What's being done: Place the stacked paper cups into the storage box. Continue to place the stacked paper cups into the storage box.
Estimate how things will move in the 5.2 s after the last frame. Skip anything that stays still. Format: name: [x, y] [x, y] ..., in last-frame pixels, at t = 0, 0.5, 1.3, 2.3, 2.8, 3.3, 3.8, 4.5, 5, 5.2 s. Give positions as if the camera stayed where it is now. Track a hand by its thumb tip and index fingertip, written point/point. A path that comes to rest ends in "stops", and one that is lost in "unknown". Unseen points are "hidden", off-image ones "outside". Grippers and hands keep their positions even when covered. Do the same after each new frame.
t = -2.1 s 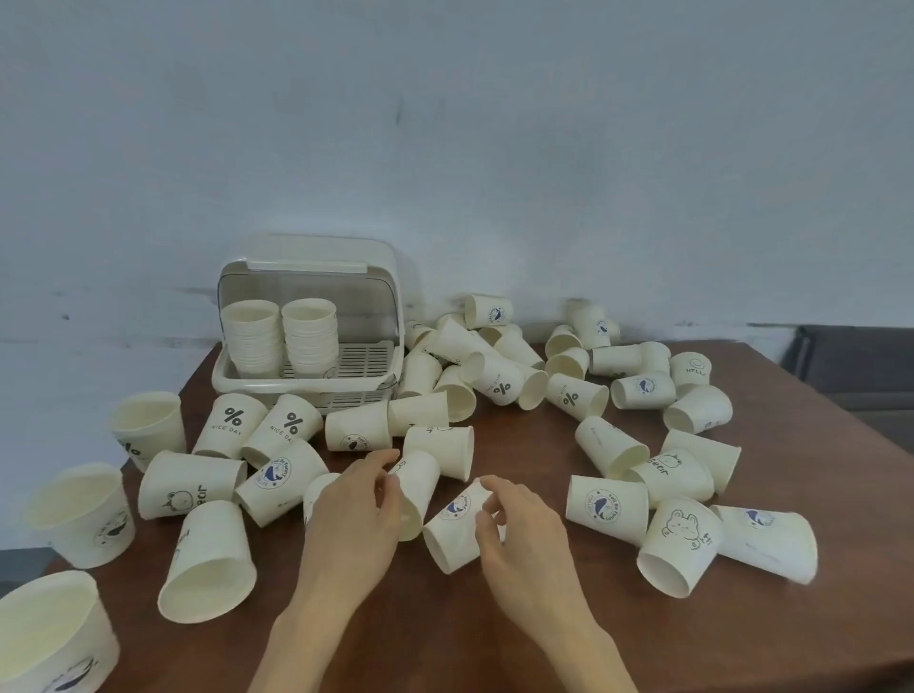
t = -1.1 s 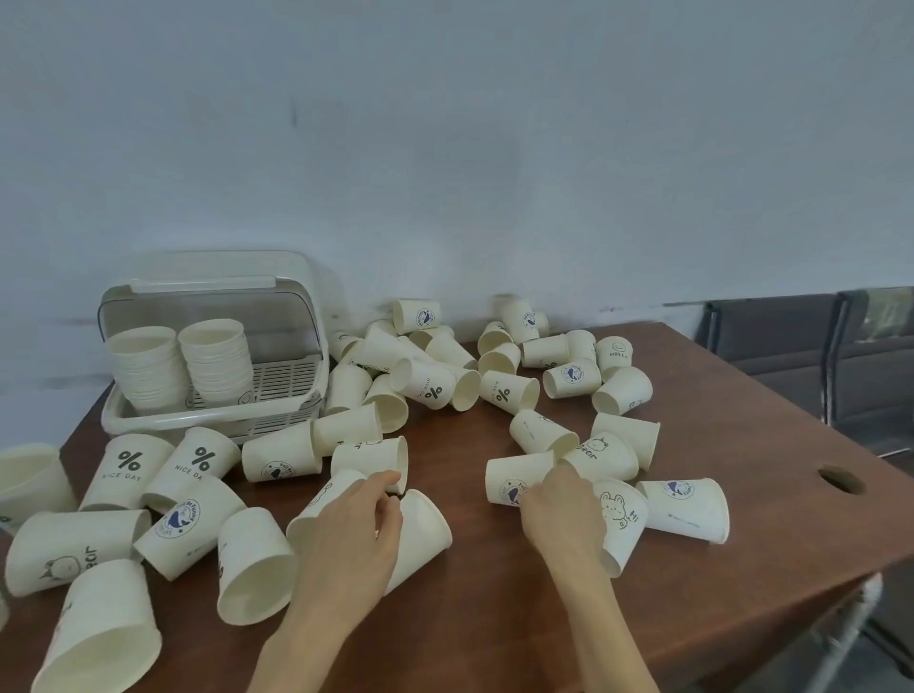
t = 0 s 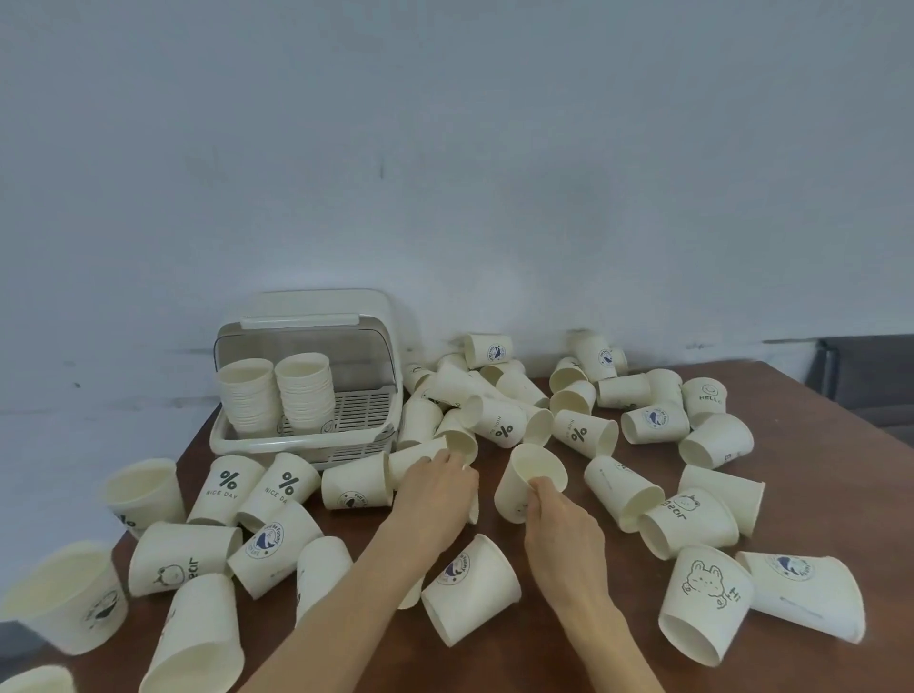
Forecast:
white paper cup with blue whale logo: [530, 481] [475, 420] [282, 334] [286, 366] [286, 365] [286, 365] hidden hidden hidden hidden
white paper cup: [460, 497] [394, 436] [230, 382] [193, 319] [216, 354] [229, 368] hidden hidden hidden hidden
stack of white paper cups: [250, 396] [250, 396] [250, 396] [250, 396] [250, 396] [250, 396] [248, 384] [270, 372] [281, 369] [283, 371]
stack of white paper cups with HELLO print: [306, 391] [306, 391] [306, 391] [306, 391] [306, 391] [306, 391] [304, 391] [322, 377] stops
left hand: [451, 491]/[466, 469] [379, 419]/[382, 425] [216, 377]/[220, 395] [179, 332]/[192, 335] [204, 372]/[219, 367] [224, 397]/[237, 381] [237, 399]/[241, 371] [244, 375]/[252, 348] [255, 375]/[261, 344] [255, 377]/[261, 347]
right hand: [535, 493]/[528, 480] [488, 432]/[484, 425] [303, 326]/[306, 331] [322, 393]/[307, 360] [335, 398]/[313, 363] [330, 405]/[312, 369] [309, 395]/[311, 368] [324, 360]/[325, 348] [335, 370]/[329, 339] [336, 370]/[330, 336]

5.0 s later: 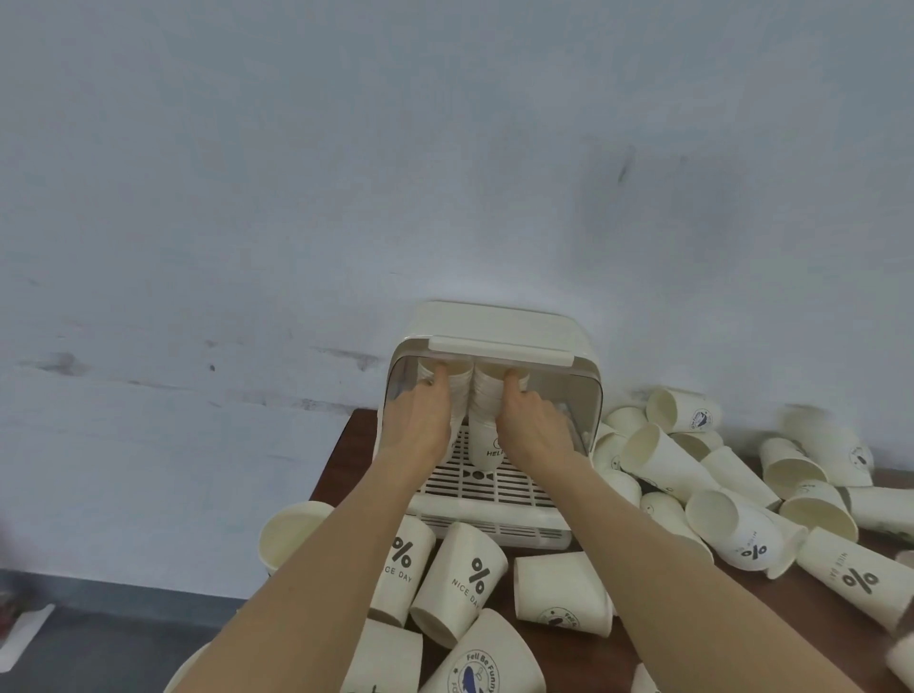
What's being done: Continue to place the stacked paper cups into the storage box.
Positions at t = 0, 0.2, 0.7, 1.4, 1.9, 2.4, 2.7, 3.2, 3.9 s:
white paper cup: [784, 547] [784, 547] [784, 547] [784, 547] [784, 547] [784, 547] [784, 547] [784, 547] [783, 527]
left hand: [425, 406]/[435, 366] [424, 408]/[434, 370] [432, 420]/[434, 344] [540, 500]/[530, 418] [686, 564]/[659, 475] [774, 648]/[724, 542] outside/[829, 606] [852, 640]/[807, 543] [733, 492]/[702, 433]
right hand: [519, 415]/[514, 374] [518, 414]/[515, 370] [523, 427]/[519, 359] [638, 532]/[622, 454] [735, 593]/[714, 511] [829, 669]/[789, 580] outside outside/[896, 608] [814, 534]/[792, 546]

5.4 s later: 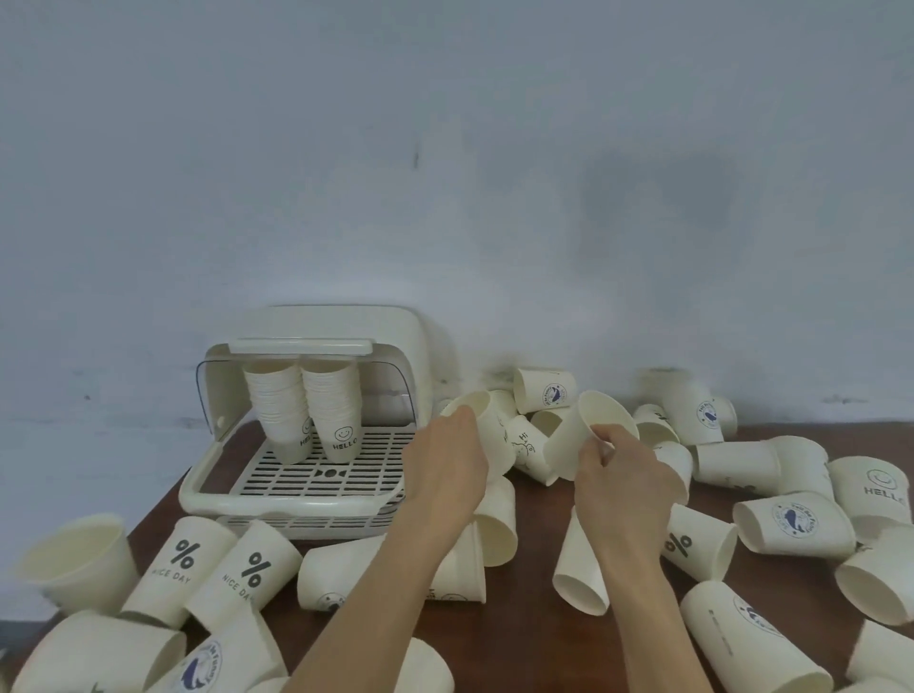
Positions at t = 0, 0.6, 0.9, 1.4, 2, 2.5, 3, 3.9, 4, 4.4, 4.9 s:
white paper cup: [481, 432] [328, 437] [283, 428] [249, 449] [247, 465] [243, 466] [232, 470] [240, 481] stops
white paper cup: [588, 434] [509, 431] [487, 426] [412, 431] [339, 437] [321, 460] [313, 467] stops
left hand: [462, 427]/[467, 427] [318, 440]/[327, 445] [272, 438]/[288, 442] [220, 475]/[240, 463] [230, 479]/[245, 467] [225, 485]/[246, 473] [217, 497]/[236, 478] outside/[184, 674] outside outside outside
right hand: [599, 436]/[592, 419] [517, 439]/[503, 426] [489, 441]/[478, 426] [406, 465]/[390, 451] [327, 439]/[321, 434] [312, 471]/[306, 469] [325, 491]/[318, 489] outside/[355, 680] outside outside outside

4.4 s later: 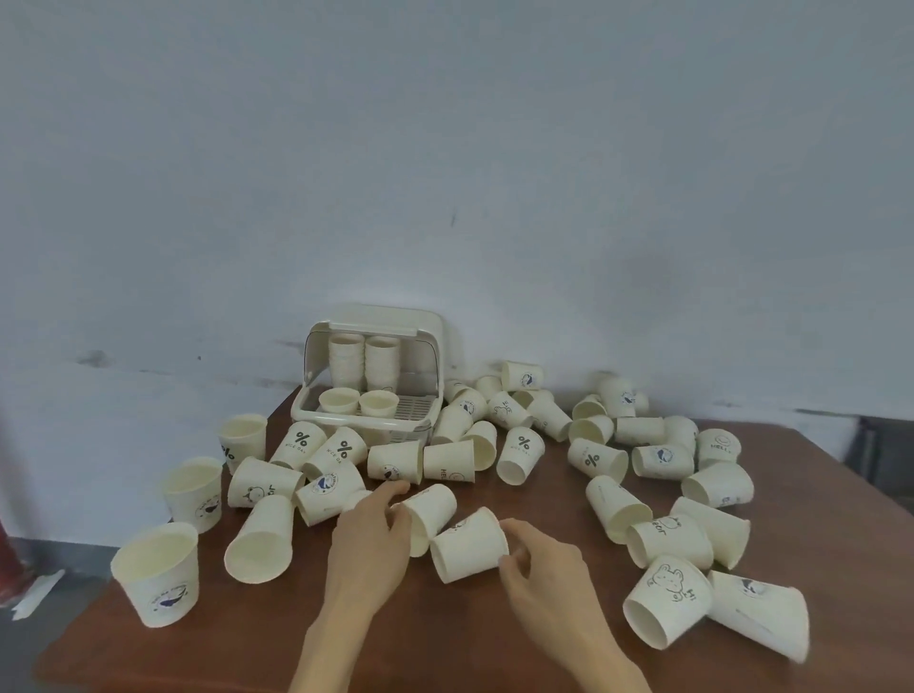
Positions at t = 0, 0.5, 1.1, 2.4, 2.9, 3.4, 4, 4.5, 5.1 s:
white paper cup with blue whale logo: [468, 544] [468, 544] [464, 539] [400, 475] [378, 450] [394, 374] [384, 402] stops
white paper cup with black print: [261, 539] [261, 539] [261, 539] [263, 532] [259, 480] [305, 405] [309, 390] [342, 363] [339, 397]
left hand: [401, 502]/[414, 481] [385, 521]/[398, 498] [349, 542]/[367, 526] [269, 533]/[271, 542] [272, 481]/[273, 493] [307, 406]/[311, 417] [315, 391]/[317, 400] [335, 368]/[341, 371] [329, 400]/[334, 394]
right hand: [505, 553]/[493, 513] [504, 528]/[503, 497] [483, 511]/[484, 523] [392, 464]/[397, 479] [366, 446]/[369, 459] [392, 375]/[390, 384] [389, 402]/[391, 409] [394, 411]/[390, 415] [382, 404]/[376, 404]

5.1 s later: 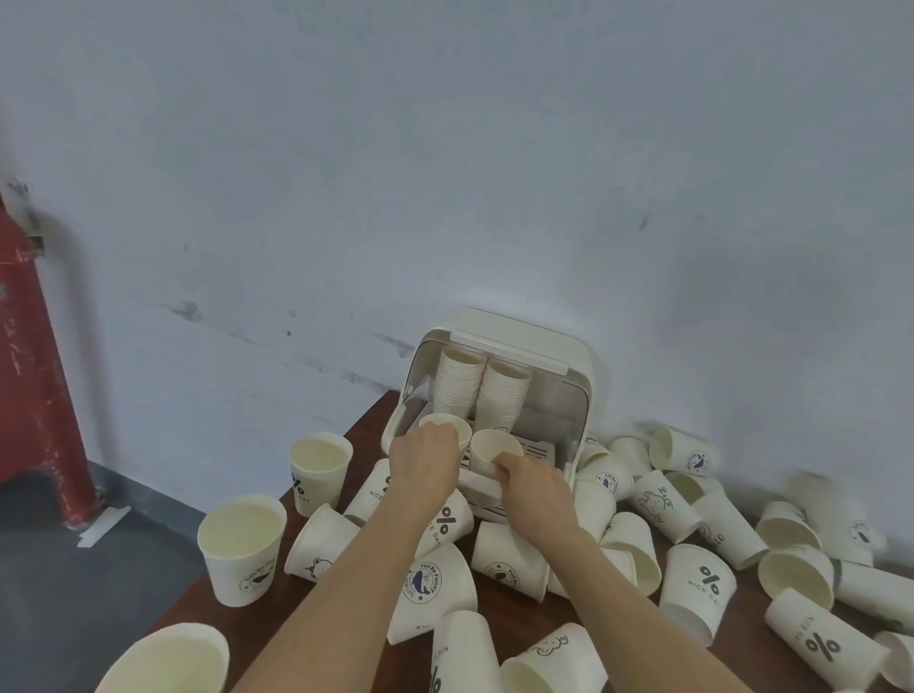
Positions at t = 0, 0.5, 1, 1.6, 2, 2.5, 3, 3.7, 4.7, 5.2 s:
white paper cup with blue whale logo: [837, 520] [837, 520] [837, 520] [837, 520] [837, 520] [837, 520] [837, 520] [826, 521] [841, 505] [814, 494]
left hand: [435, 443]/[440, 433] [456, 468]/[456, 457] [523, 524]/[521, 500] [715, 630]/[694, 564] outside/[827, 635] outside outside [830, 539]/[814, 508] [711, 469]/[697, 464] [680, 456]/[683, 463]
right hand: [502, 463]/[491, 457] [522, 482]/[511, 470] [604, 547]/[581, 519] outside/[776, 644] outside outside outside [891, 537]/[868, 513] [891, 510]/[879, 505] [852, 502]/[853, 508]

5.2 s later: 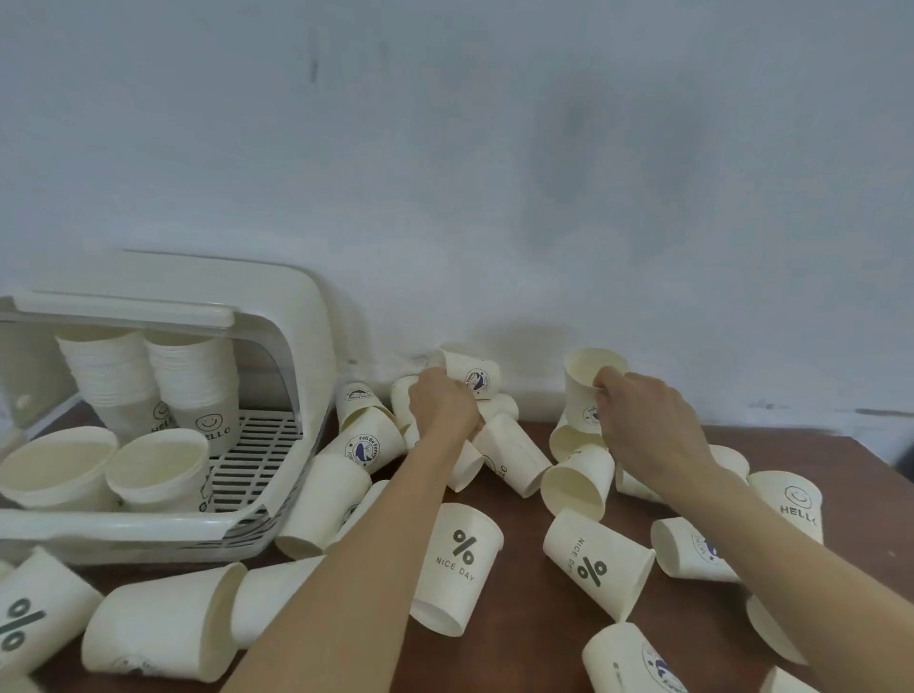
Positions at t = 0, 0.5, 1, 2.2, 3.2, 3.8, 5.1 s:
white paper cup with blue whale logo: [468, 373] [432, 360] [130, 505] outside outside outside hidden
white paper cup with blue whale logo: [591, 389] [553, 379] [312, 530] [44, 434] [47, 482] [53, 479] hidden
left hand: [449, 386]/[458, 392] [418, 371]/[425, 376] [126, 511]/[192, 526] outside outside/[22, 429] outside/[22, 489] unknown
right hand: [614, 393]/[613, 400] [584, 377]/[579, 387] [415, 481]/[405, 470] [117, 417]/[140, 422] [156, 500]/[141, 495] [156, 547]/[132, 535] outside

